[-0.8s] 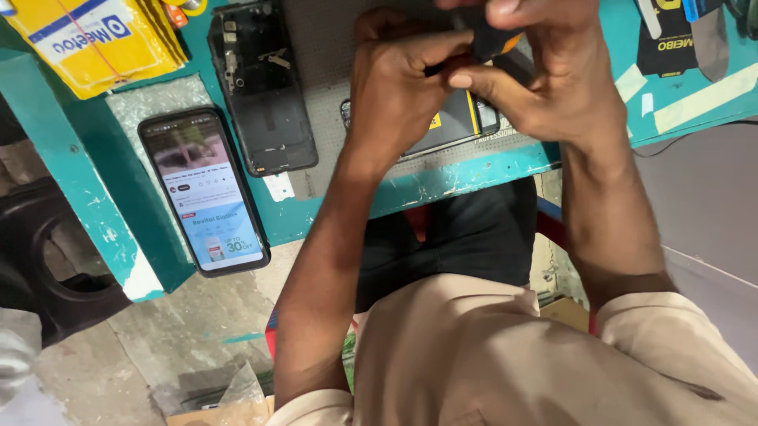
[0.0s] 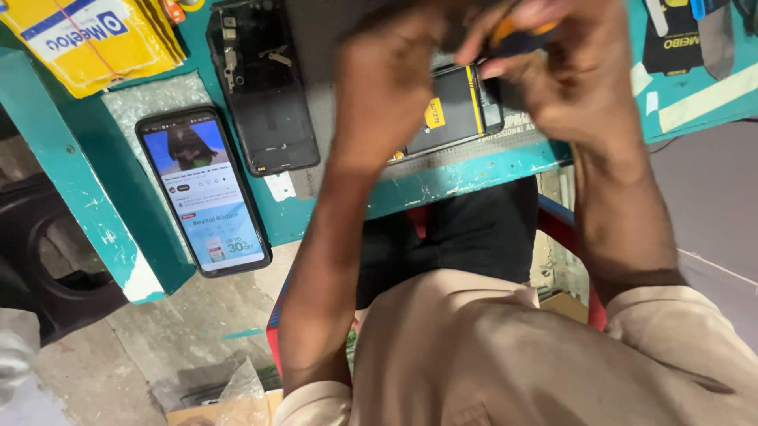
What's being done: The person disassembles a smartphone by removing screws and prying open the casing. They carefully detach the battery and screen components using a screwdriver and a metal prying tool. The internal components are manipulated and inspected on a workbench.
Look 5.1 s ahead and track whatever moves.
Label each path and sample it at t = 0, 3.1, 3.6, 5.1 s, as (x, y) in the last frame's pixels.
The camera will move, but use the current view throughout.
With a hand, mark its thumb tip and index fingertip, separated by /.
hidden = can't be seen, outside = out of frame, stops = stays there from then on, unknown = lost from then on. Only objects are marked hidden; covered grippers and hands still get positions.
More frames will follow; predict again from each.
opened smartphone chassis: (431, 114) (452, 108) (450, 113) (444, 112)
left hand: (449, 26)/(457, 18) (475, 49)/(466, 54) (474, 57)/(480, 34) (493, 41)/(498, 26)
right hand: (504, 53)/(510, 20) outside/(469, 26) (466, 54)/(523, 72) (500, 48)/(519, 60)

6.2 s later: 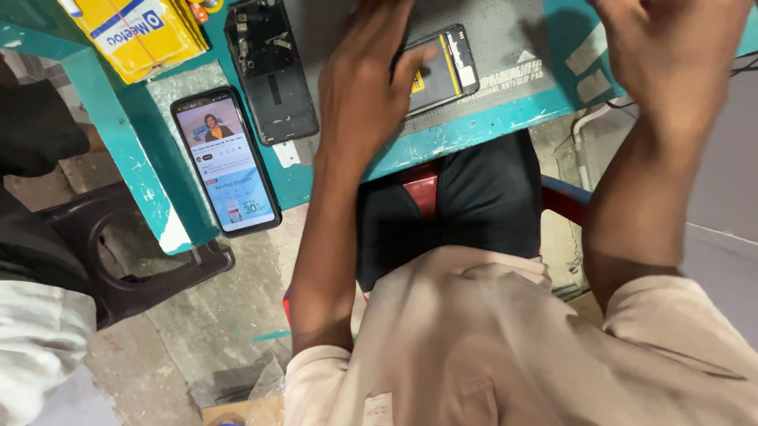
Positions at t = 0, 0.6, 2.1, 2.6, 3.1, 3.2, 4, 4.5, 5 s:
green and black brush: hidden hidden hidden hidden (493, 76) (491, 51) (569, 2) outside outside
left hand: (434, 56)/(406, 10) (443, 121)/(400, 51) (444, 117)/(414, 40) (440, 123)/(418, 46) (439, 125)/(417, 49) (440, 129)/(419, 53) (444, 119)/(411, 48) (442, 122)/(400, 38) (438, 113)/(369, 43)

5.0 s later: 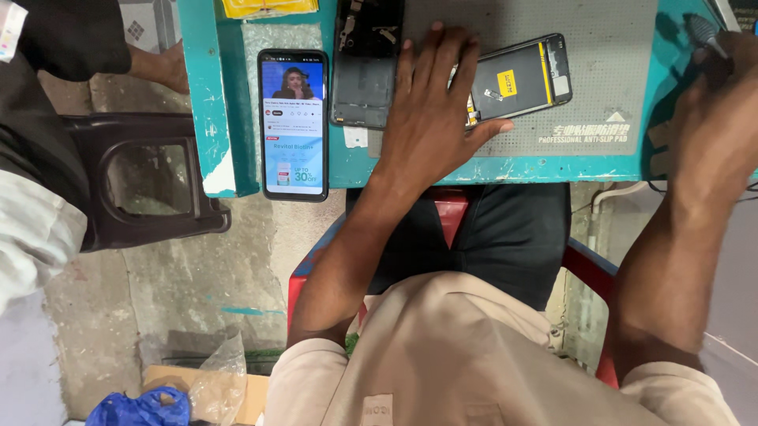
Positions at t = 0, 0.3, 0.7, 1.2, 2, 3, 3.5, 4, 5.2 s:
opened smartphone chassis: (497, 85) (500, 89) (505, 86) (519, 89) (522, 81) (513, 79) (514, 83) (511, 82) (508, 77)
green and black brush: (715, 43) (705, 43) (697, 69) stops
small silver metal bracket: (491, 95) (491, 95) (491, 95) (491, 95) (517, 90) (495, 73) (485, 65) (486, 66) (482, 52)
left hand: (511, 130)/(469, 44) (515, 131)/(469, 37) (517, 134)/(477, 38) (506, 142)/(484, 54) (495, 147)/(479, 59) (495, 128)/(471, 60) (492, 132)/(472, 62) (490, 121)/(466, 61) (487, 128)/(467, 63)
right hand: (725, 79)/(716, 55) (692, 81)/(730, 36) (552, 144)/(636, 29) (548, 149)/(627, 48) (522, 117)/(525, 94) unknown

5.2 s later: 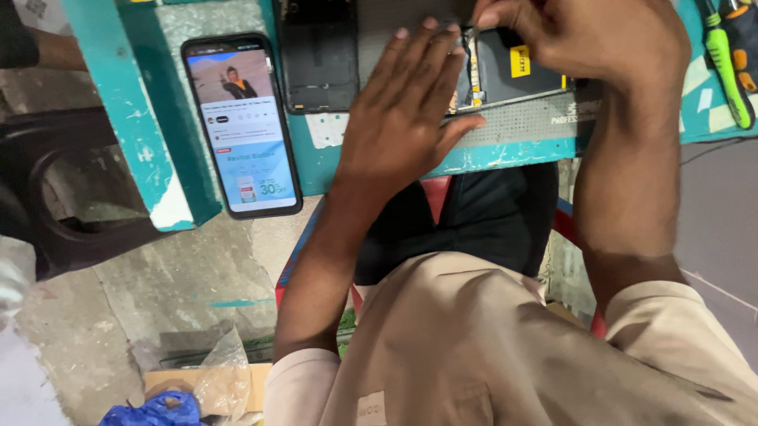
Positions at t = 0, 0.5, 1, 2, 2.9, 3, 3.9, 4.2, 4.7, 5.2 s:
opened smartphone chassis: (505, 66) (490, 78) (484, 76) (537, 46) (508, 60) (506, 67) (512, 76) stops
left hand: (480, 125)/(455, 50) (478, 115)/(448, 50) (479, 115)/(450, 50) (478, 116)/(453, 56) (480, 117)/(459, 43) (480, 123)/(459, 45) (478, 133)/(457, 48) (476, 134)/(469, 59) (477, 136)/(448, 47) (478, 139)/(443, 23)
right hand: (498, 9)/(486, 10) outside outside outside (528, 70)/outside (525, 121)/outside (522, 129)/(564, 31) (522, 131)/(555, 47) (531, 135)/(557, 60) (527, 141)/(565, 37)

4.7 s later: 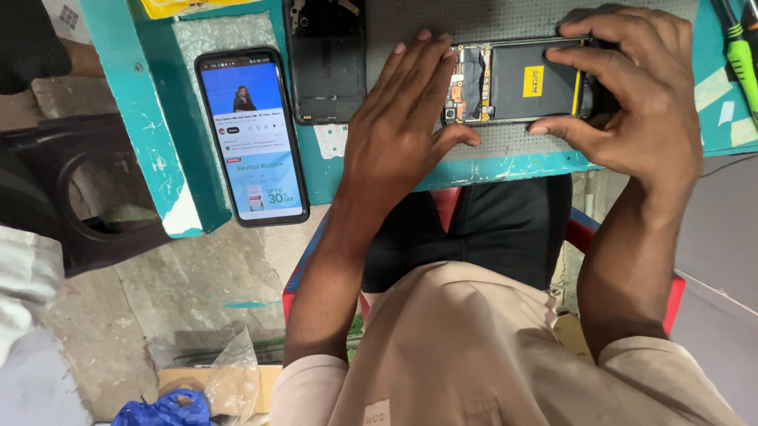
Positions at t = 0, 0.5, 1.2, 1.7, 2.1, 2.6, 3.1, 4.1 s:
opened smartphone chassis: (521, 83) (520, 83) (539, 83) (530, 87) (528, 86) (527, 84) (522, 86) (468, 85)
black phone battery with yellow label: (535, 80) (535, 80) (566, 78) (567, 91) (559, 88) (554, 85) (543, 84) hidden
left hand: (480, 141)/(450, 53) (481, 143)/(443, 30) (473, 131)/(473, 54) (477, 137)/(462, 44) (476, 140)/(460, 43) (476, 137)/(458, 43) (476, 137)/(457, 50) (469, 134)/(450, 61)
right hand: (537, 139)/(561, 64) (532, 145)/(569, 41) (524, 132)/(576, 43) (525, 139)/(578, 41) (529, 140)/(582, 45) (529, 142)/(579, 42) (532, 140)/(558, 60) (503, 106)/(486, 101)

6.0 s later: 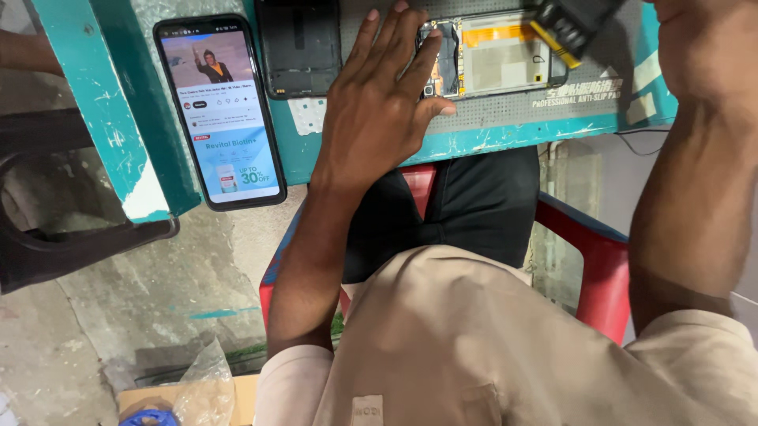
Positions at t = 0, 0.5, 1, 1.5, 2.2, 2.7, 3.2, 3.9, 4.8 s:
opened smartphone chassis: (491, 57) (491, 67) (496, 55) (503, 55) (509, 61) (508, 61) (507, 60) (511, 57) (507, 66)
black phone battery with yellow label: (573, 21) (496, 1) outside outside outside outside outside outside hidden
left hand: (452, 110)/(433, 37) (457, 117)/(431, 43) (456, 117)/(435, 46) (453, 115)/(441, 49) (454, 117)/(448, 46) (453, 118)/(448, 51) (454, 113)/(450, 51) (460, 110)/(448, 52) (454, 121)/(442, 54)

